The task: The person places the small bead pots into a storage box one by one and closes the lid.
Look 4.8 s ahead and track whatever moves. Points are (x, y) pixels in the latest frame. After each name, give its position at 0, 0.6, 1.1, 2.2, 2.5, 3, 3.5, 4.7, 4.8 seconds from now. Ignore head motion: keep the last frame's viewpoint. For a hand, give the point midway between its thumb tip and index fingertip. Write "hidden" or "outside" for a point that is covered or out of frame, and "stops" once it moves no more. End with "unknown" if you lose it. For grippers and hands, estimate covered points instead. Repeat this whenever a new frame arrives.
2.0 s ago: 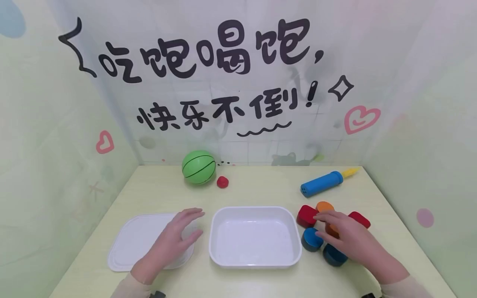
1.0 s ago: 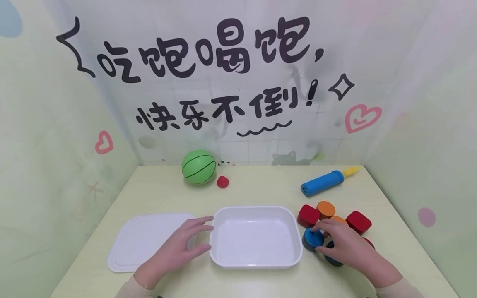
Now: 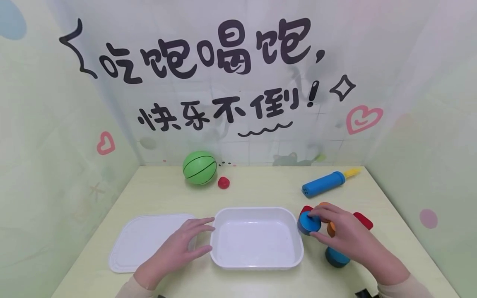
blue round bead pot: (309, 223) (271, 226) (249, 233) (227, 229) stops
right hand: (311, 228) (274, 231) (249, 238) (226, 231) (226, 231) (237, 230) (260, 230) (338, 255) (338, 256)

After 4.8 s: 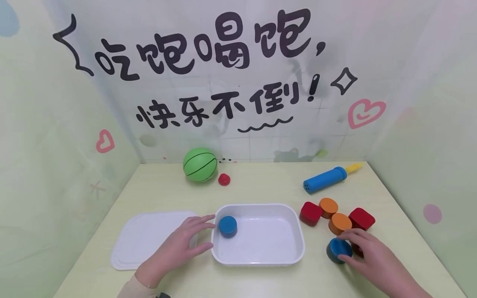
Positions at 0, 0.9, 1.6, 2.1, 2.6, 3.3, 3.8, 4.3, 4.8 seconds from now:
blue round bead pot: (339, 251) (338, 249) (314, 233) (274, 236) (244, 245) (229, 251) stops
right hand: (339, 252) (338, 254) (316, 238) (275, 241) (243, 251) (227, 256) (226, 255) (237, 252) (263, 242)

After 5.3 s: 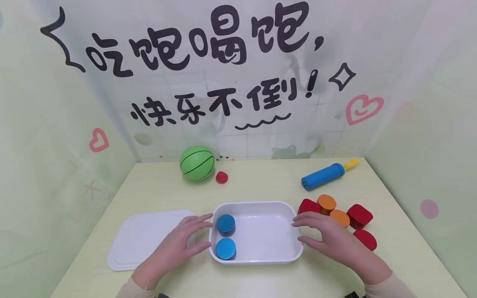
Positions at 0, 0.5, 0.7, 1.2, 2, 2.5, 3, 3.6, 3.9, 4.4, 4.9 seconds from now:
red round bead pot: (364, 240) (364, 240) (364, 240) (364, 240) (363, 241) (345, 234) (321, 225) (277, 229) (263, 226) (250, 224) (247, 224)
right hand: (298, 236) (335, 234) (347, 236) (362, 245) (365, 246) (347, 237) (323, 231) (279, 234) (264, 233) (250, 229) (245, 227)

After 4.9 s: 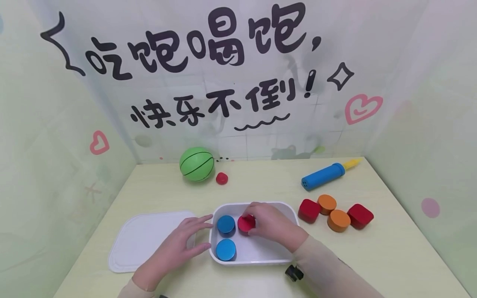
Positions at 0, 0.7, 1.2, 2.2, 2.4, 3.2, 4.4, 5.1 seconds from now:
red square bead pot: (309, 211) (309, 211) (309, 211) (309, 211) (309, 211) (309, 210) (279, 218) (256, 240)
right hand: (245, 228) (255, 227) (282, 219) (313, 211) (312, 211) (312, 213) (281, 223) (256, 246)

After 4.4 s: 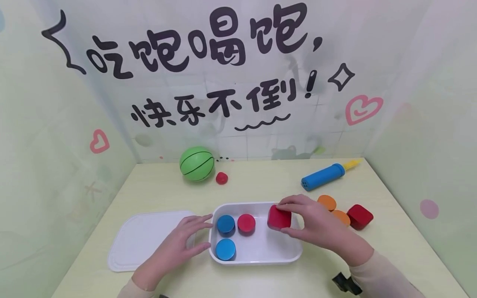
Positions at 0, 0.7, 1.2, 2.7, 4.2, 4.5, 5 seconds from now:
red square bead pot: (279, 218) (256, 240) (250, 246) stops
right hand: (281, 223) (256, 246) (248, 250) (277, 232) (325, 206) stops

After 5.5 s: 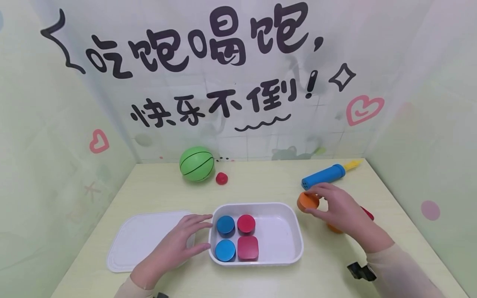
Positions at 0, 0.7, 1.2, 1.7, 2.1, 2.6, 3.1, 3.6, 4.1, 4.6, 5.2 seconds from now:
orange round bead pot: (308, 202) (278, 215) (268, 223) stops
orange round bead pot: (335, 228) (335, 228) (335, 228) (335, 228) (335, 228) (335, 228) (335, 228) (335, 228) (339, 222) (336, 223) (321, 220)
right hand: (308, 205) (278, 220) (266, 228) (263, 229) (269, 227) (292, 222) (320, 224) (340, 228) (343, 227) (340, 224) (326, 226)

